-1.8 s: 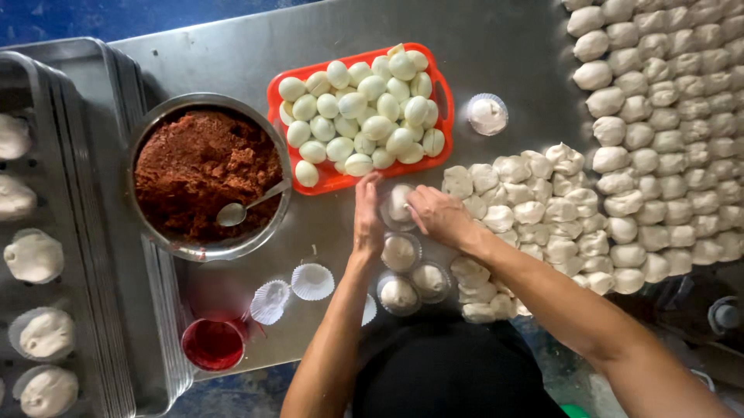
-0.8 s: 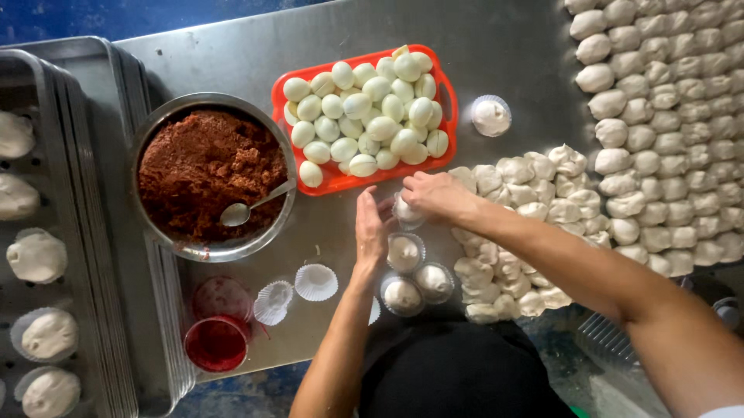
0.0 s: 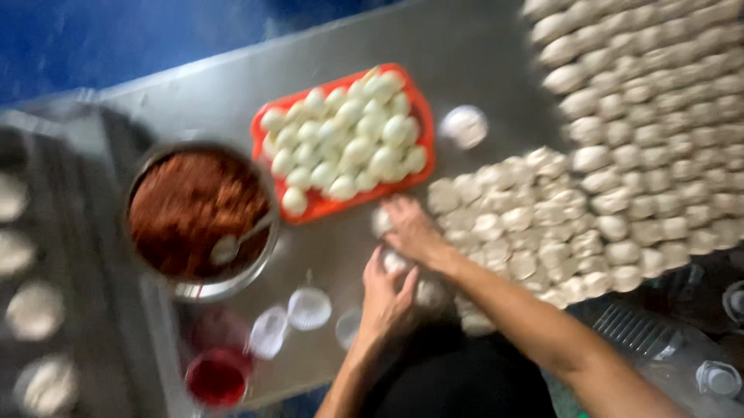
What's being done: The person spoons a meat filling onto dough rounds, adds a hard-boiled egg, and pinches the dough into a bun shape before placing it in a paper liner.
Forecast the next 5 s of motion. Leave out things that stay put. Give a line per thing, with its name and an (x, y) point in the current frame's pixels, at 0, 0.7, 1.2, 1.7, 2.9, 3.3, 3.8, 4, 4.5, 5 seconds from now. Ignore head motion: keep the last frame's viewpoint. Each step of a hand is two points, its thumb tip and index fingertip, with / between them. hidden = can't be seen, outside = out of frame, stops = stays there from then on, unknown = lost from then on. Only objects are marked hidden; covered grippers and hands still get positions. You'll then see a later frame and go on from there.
filled bun in paper liner: (387, 222) (508, 127) stops
filled bun in paper liner: (394, 262) (406, 205) (454, 96) stops
filled bun in paper liner: (382, 319) (382, 319) (382, 319) (399, 313) (448, 63) (421, 64) stops
filled bun in paper liner: (431, 294) (431, 294) (431, 294) (440, 219) (498, 90) stops
dough round: (546, 163) (546, 163) (546, 163) (546, 163) (543, 186) (479, 214) (367, 294) (326, 326) (241, 391) (236, 352)
metal spoon: (242, 238) (242, 238) (242, 238) (242, 238) (242, 238) (242, 238) (242, 238) (242, 238) (242, 238) (232, 253)
left hand: (415, 274)/(408, 268) (405, 215)/(398, 200) (450, 139)/(440, 143) (416, 339)/(414, 329) (459, 40)/(451, 56) (461, 135)/(493, 118) (274, 268)/(341, 195) (211, 292)/(277, 226) outside/(205, 412) (170, 370)/(194, 359)
right hand: (384, 239)/(382, 203) (490, 157)/(505, 136) (464, 257)/(459, 244) (442, 230)/(446, 196) (561, 180)/(562, 170) (515, 198)/(507, 193) (305, 270)/(376, 199) (202, 353)/(207, 275) (199, 353)/(201, 339) (237, 252)/(255, 237)

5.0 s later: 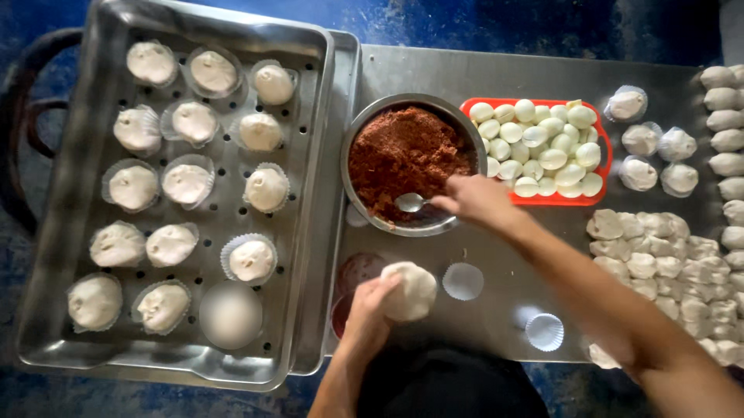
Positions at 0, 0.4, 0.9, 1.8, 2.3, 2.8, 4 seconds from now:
dough round: (408, 291) (398, 274) (370, 235) (395, 184) (409, 196) (421, 212) (452, 205)
metal spoon: (429, 202) (430, 198) (425, 198) (419, 198) (432, 198) (451, 205) (457, 214)
left hand: (396, 278)/(412, 276) (389, 268)/(401, 265) (374, 244)/(373, 235) (371, 189)/(387, 179) (395, 197)/(396, 184) (404, 212)/(406, 200) (388, 213)/(403, 199)
right hand: (441, 202)/(456, 195) (453, 199)/(459, 189) (433, 211)/(418, 198) (445, 224)/(431, 199) (461, 233)/(452, 204) (468, 241)/(462, 213) (475, 219)/(471, 204)

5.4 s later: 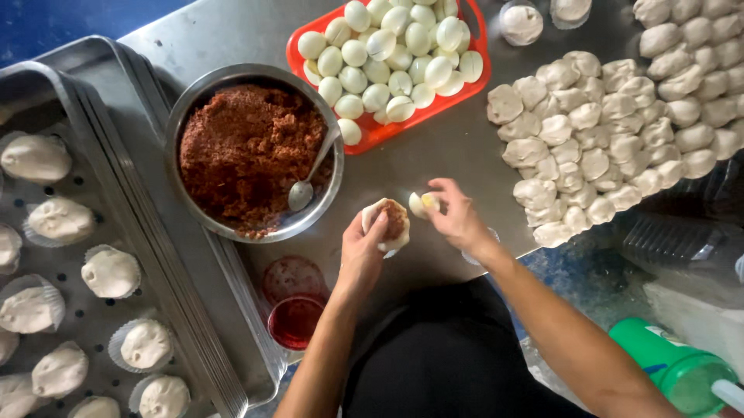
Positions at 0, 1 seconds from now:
dough round: (387, 224) (401, 213)
left hand: (382, 214)/(390, 204) (400, 203)/(407, 197)

